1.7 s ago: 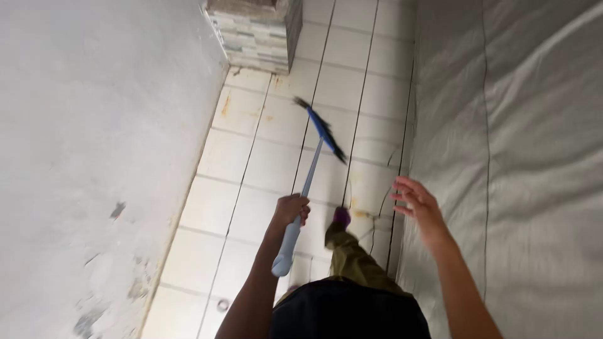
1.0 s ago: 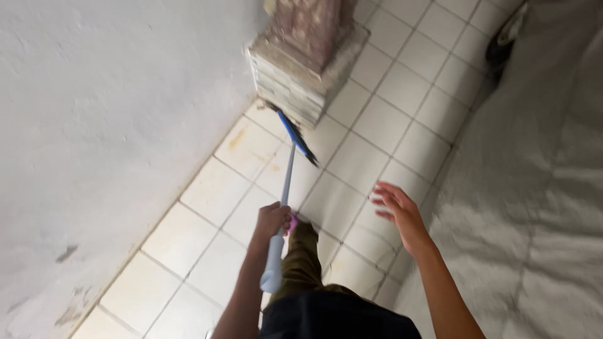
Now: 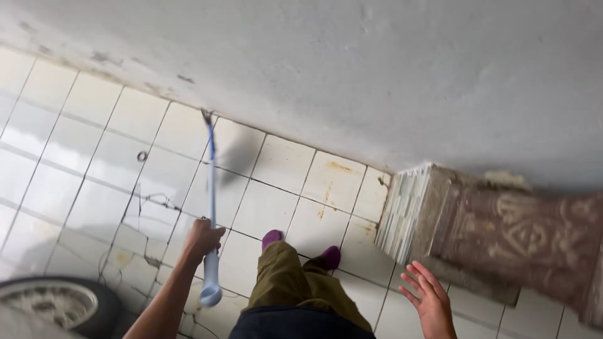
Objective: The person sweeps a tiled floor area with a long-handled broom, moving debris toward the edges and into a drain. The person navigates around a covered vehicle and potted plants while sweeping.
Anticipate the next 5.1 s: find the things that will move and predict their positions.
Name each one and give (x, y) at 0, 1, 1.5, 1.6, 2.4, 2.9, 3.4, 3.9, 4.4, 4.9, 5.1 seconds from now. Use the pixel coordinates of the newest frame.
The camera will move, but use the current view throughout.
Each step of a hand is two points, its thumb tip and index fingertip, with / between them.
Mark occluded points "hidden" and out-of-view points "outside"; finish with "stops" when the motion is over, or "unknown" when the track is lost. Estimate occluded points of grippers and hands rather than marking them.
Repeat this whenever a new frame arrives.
blue long-handled broom with black bristles: (212, 196) (90, 170) (182, 173) (166, 184) (125, 141) outside (141, 279) (12, 159) (12, 250) outside outside
small dark red ring: (142, 156) (142, 156) (142, 156) (142, 156) (142, 156) outside hidden hidden hidden hidden hidden
left hand: (222, 229)/(217, 236) (104, 187)/(102, 188) (177, 204)/(184, 195) (167, 202)/(174, 200) (123, 157)/(132, 154) outside (159, 264)/(160, 260) (28, 157)/(38, 155) (30, 242)/(37, 238) outside outside
right hand: (422, 274)/(414, 264) (278, 156)/(278, 152) (171, 126)/(176, 125) (157, 127)/(164, 124) (114, 73)/(122, 78) (53, 52)/(65, 61) outside outside outside outside outside

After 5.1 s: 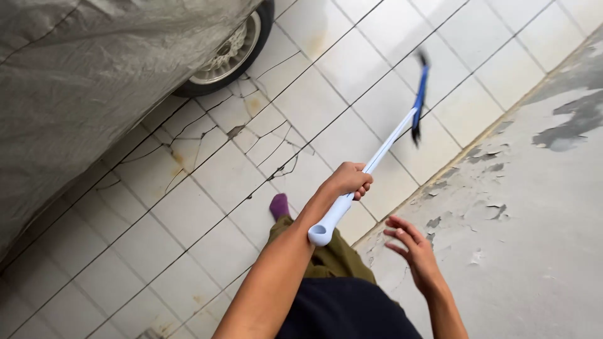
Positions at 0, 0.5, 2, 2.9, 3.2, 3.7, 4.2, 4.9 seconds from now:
blue long-handled broom with black bristles: (379, 155) (179, 244) (142, 178) (195, 147) (268, 63) (332, 56) (331, 89) (306, 26)
left hand: (367, 182)/(368, 180) (187, 283)/(189, 264) (156, 198)/(160, 194) (202, 170)/(205, 169) (275, 82)/(276, 80) (301, 88)/(304, 73) (312, 92)/(308, 95) (260, 17)/(278, 26)
right hand: (397, 231)/(390, 218) (353, 177)/(343, 168) (233, 200)/(237, 190) (362, 100)/(354, 99) (388, 118)/(378, 115) (390, 112)/(383, 109) (380, 109)/(379, 111) (345, 99)/(347, 102)

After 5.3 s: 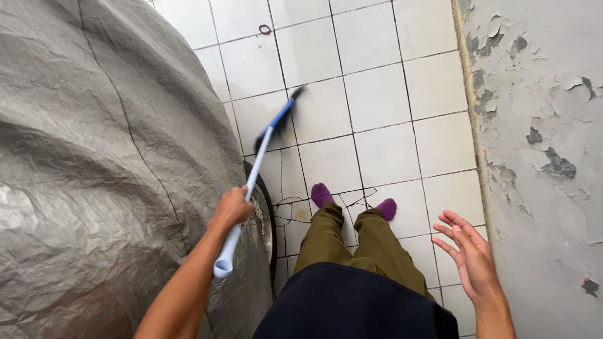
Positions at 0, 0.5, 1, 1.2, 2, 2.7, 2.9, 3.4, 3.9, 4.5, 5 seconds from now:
blue long-handled broom with black bristles: (255, 169) (346, 169) (416, 179) (382, 114) (461, 114) (472, 99) (420, 38) (494, 46) outside outside outside
left hand: (244, 206)/(246, 194) (331, 218)/(334, 198) (403, 195)/(405, 194) (370, 144)/(372, 143) (457, 142)/(442, 130) (462, 124)/(458, 119) (412, 72)/(406, 69) (492, 72)/(475, 70) outside outside outside
right hand: (454, 226)/(445, 214) (463, 236)/(452, 223) (535, 243)/(517, 228) (557, 223)/(537, 210) outside/(593, 168) outside outside outside outside outside outside

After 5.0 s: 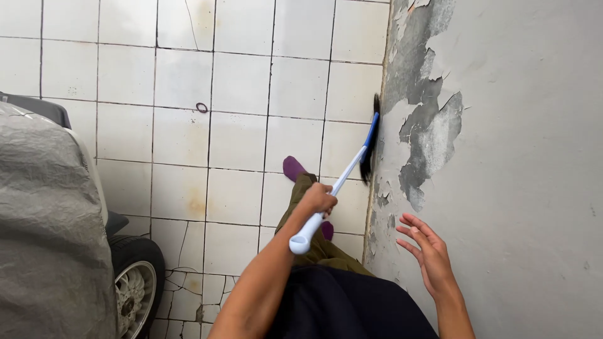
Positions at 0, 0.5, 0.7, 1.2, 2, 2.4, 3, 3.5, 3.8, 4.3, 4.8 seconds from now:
blue long-handled broom with black bristles: (342, 179) (240, 89) (303, 75) (292, 24) outside outside outside outside outside outside outside
left hand: (332, 204)/(330, 191) (237, 124)/(239, 114) (293, 120)/(292, 106) (290, 52)/(282, 50) (344, 9)/(333, 11) (363, 22)/(356, 25) outside outside outside outside outside
right hand: (413, 228)/(404, 216) (396, 130)/(387, 124) (397, 113)/(388, 110) outside/(421, 0) outside outside outside outside outside outside outside

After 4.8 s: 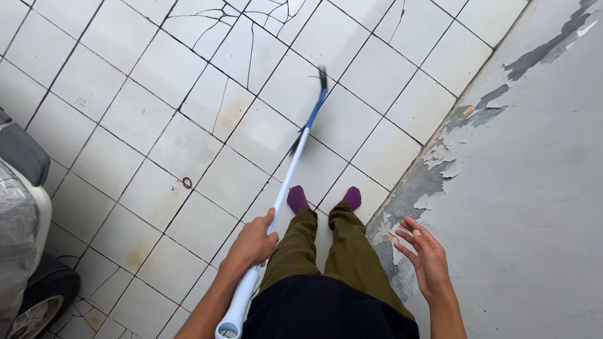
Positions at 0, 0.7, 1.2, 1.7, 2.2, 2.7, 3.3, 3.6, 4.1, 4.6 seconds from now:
blue long-handled broom with black bristles: (285, 188) (280, 173) (328, 179) (365, 141) (419, 102) (422, 74) (281, 82) (314, 111) (162, 117) (210, 214)
left hand: (272, 233)/(272, 209) (264, 207)/(266, 189) (314, 217)/(315, 197) (354, 162)/(352, 149) (414, 137)/(397, 122) (416, 95)/(403, 87) (295, 121)/(282, 107) (316, 137)/(309, 125) (197, 149)/(185, 140) (235, 209)/(238, 208)
right hand: (415, 231)/(405, 220) (426, 239)/(415, 227) (433, 248)/(424, 234) (469, 222)/(455, 211) (530, 144)/(511, 136) (548, 128)/(526, 126) (471, 66)/(454, 69) (375, 43)/(359, 46) (267, 23)/(261, 36) (113, 12)/(121, 33)

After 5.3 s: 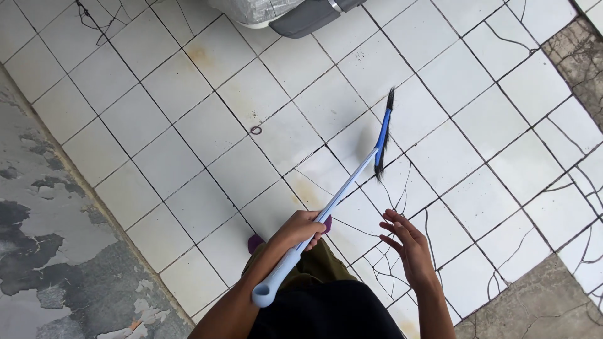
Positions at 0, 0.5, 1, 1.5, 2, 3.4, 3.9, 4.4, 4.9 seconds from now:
blue long-handled broom with black bristles: (339, 194) (168, 194) (297, 110) (188, 108) (253, 67) (462, 2) outside outside outside
small dark red ring: (255, 130) (255, 130) (300, 78) (491, 108) (576, 121) stops
left hand: (321, 230)/(329, 229) (167, 224)/(167, 224) (296, 138)/(299, 139) (164, 142)/(178, 144) (270, 90)/(270, 93) (459, 28)/(456, 29) (413, 5)/(405, 13) outside outside
right hand: (396, 225)/(386, 212) (364, 181)/(356, 175) (338, 139)/(334, 135) (333, 103)/(328, 102) (397, 105)/(387, 105) (523, 89)/(504, 92) (556, 66)/(535, 69) outside outside

